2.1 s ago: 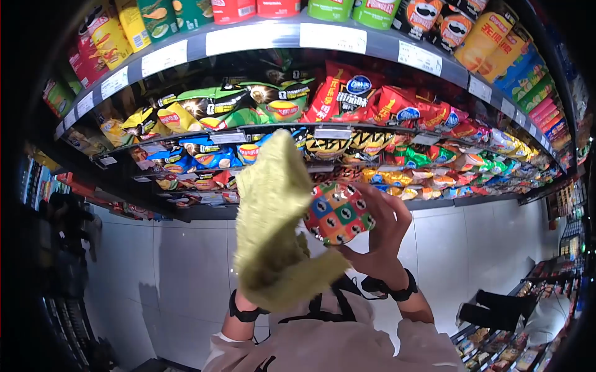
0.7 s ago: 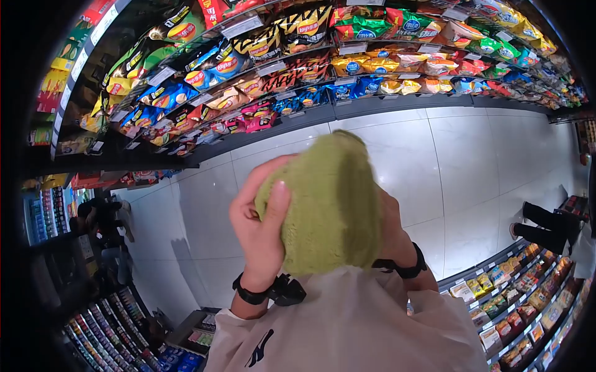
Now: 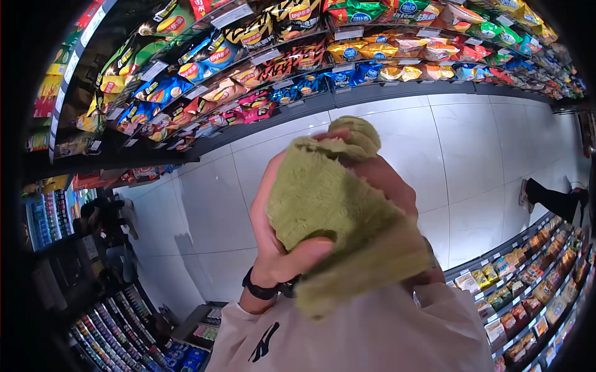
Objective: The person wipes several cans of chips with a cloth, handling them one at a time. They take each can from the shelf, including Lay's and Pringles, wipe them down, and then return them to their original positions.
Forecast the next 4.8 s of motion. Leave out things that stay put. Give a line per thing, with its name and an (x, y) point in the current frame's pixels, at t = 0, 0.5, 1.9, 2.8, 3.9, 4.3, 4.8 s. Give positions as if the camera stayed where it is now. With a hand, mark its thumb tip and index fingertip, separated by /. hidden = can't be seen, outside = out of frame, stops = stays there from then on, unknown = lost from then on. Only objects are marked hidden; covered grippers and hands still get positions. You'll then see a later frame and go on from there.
green cleaning cloth: (335, 219) (306, 162) (189, 174) (168, 181) (153, 184) (154, 181) (175, 176)
left hand: (303, 178)/(314, 137) (302, 187)/(308, 168) (174, 165)/(188, 153) (158, 170)/(166, 160) (142, 179)/(155, 165) (141, 179)/(159, 163) (162, 168)/(178, 160)
right hand: (338, 227)/(337, 165) (327, 219)/(366, 134) unknown

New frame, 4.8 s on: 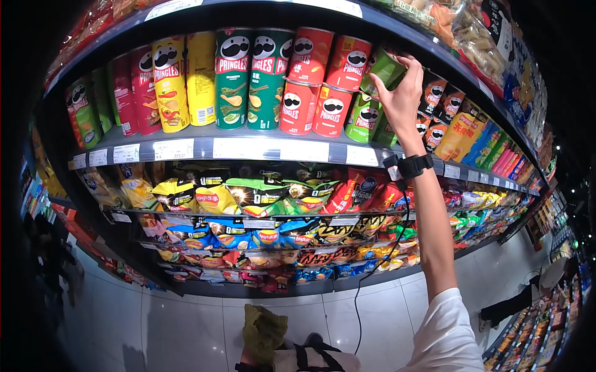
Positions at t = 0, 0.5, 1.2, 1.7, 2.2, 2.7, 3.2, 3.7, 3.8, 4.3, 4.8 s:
green cleaning cloth: (264, 332) (268, 331) (273, 330) (268, 334) (269, 330) (330, 332) (386, 340) (393, 370) outside outside outside
short red Pringles can: (349, 63) (349, 63) (349, 63) (354, 65) (363, 95) (347, 321) (396, 337) (404, 365) (400, 362) (381, 350) (380, 359)
left hand: (251, 321)/(268, 319) (256, 319)/(270, 321) (263, 321)/(277, 318) (258, 326)/(271, 321) (261, 310)/(275, 310) (344, 330)/(349, 328) (404, 341)/(403, 328) (397, 364)/(400, 347) outside/(422, 352) (395, 354)/(394, 340) (385, 356)/(390, 346)
right hand: (374, 75)/(399, 59) (379, 72)/(401, 57) (389, 62)/(398, 47) (349, 62)/(368, 41) (365, 129)/(381, 106) (347, 340)/(357, 320) (396, 350)/(415, 330) (409, 361)/(404, 355) (417, 358)/(412, 354) (419, 368)/(423, 358) outside/(398, 353)

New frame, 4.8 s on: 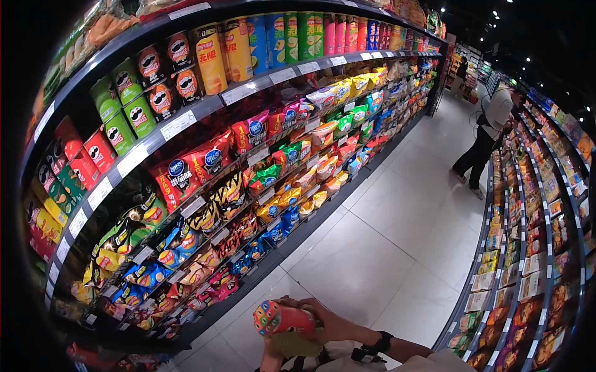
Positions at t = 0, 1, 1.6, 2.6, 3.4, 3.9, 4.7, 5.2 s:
green cleaning cloth: (293, 345) (263, 347) (267, 360) (182, 354) (141, 356) (152, 350) (161, 347) (128, 323)
short red Pringles can: (284, 319) (311, 355) (254, 338) (152, 336) (72, 126) (84, 121) (70, 146) (62, 164)
short red Pringles can: (68, 137) (68, 137) (68, 137) (68, 137) (68, 137) (68, 137) (55, 152) (116, 299)
left hand: (266, 318)/(279, 303) (276, 339)/(280, 341) (254, 338)/(259, 328) (177, 339)/(182, 333) (154, 354)/(147, 339) (152, 344)/(155, 331) (148, 338)/(159, 326) (137, 322)/(120, 300)
right hand: (300, 335)/(298, 305) (321, 367)/(303, 342) (272, 355)/(261, 332) (149, 346)/(135, 320) (68, 132)/(63, 113) (75, 119)/(80, 101) (59, 165)/(51, 152) (125, 314)/(113, 292)

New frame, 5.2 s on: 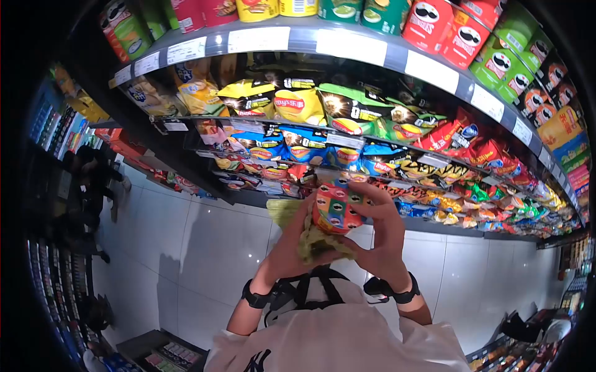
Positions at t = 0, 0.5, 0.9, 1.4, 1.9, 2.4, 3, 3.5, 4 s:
green cleaning cloth: (307, 237) (358, 248) (333, 218) (349, 251) (340, 268) (310, 243) (325, 254) (321, 315) (348, 286)
short red Pringles can: (337, 207) (379, 213) (367, 226) (380, 227) (354, 239) (335, 257) (342, 246) (335, 277) (324, 247)
left hand: (334, 252)/(319, 197) (350, 261)/(350, 206) (362, 250)/(354, 201) (333, 263)/(359, 214) (330, 274)/(327, 227) (320, 277)/(308, 249) (329, 269)/(321, 233) (309, 277)/(325, 271) (343, 278)/(333, 241)
right hand: (334, 238)/(355, 206) (376, 230)/(403, 208) (362, 247)/(388, 227) (375, 246)/(404, 222) (352, 258)/(380, 234) (326, 281)/(348, 263) (333, 265)/(348, 244) (345, 292)/(347, 266) (343, 261)/(352, 242)

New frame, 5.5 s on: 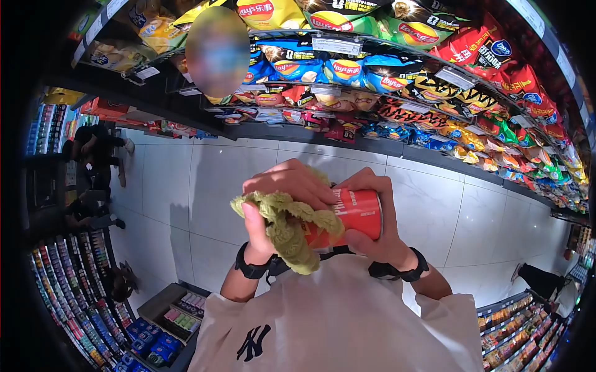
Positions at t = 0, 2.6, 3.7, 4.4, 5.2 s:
green cleaning cloth: (287, 228) (52, 259) (241, 187) stops
left hand: (241, 201)/(316, 212) (91, 353)/(85, 344) (224, 177)/(232, 153) (229, 187)/(238, 168) (230, 183)/(238, 163)

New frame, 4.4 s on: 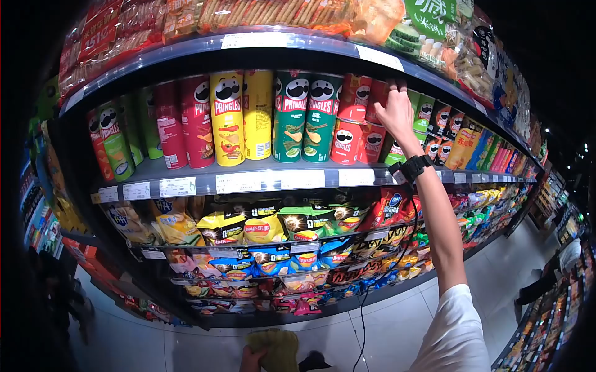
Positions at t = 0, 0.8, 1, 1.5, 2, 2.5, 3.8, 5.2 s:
green cleaning cloth: (275, 350) (275, 349) (274, 350) (272, 339) (271, 342) (282, 339) (256, 348) (311, 356)
tall dark green Pringles can: (291, 116) (291, 116) (291, 116) (291, 116) (291, 116) (291, 116) (291, 116) (324, 323)
left hand: (266, 349)/(266, 337) (265, 347)/(264, 335) (264, 347)/(263, 335) (254, 336)/(260, 323) (276, 356)/(261, 326) (254, 350)/(245, 337) (265, 338)/(264, 326) (338, 343)/(332, 331)
right hand: (379, 103)/(390, 84) (391, 83)/(389, 78) (391, 86)/(390, 80) (373, 172)/(373, 166) (288, 338)/(281, 328) (303, 323)/(304, 321) (286, 127)/(291, 97) (338, 321)/(353, 293)

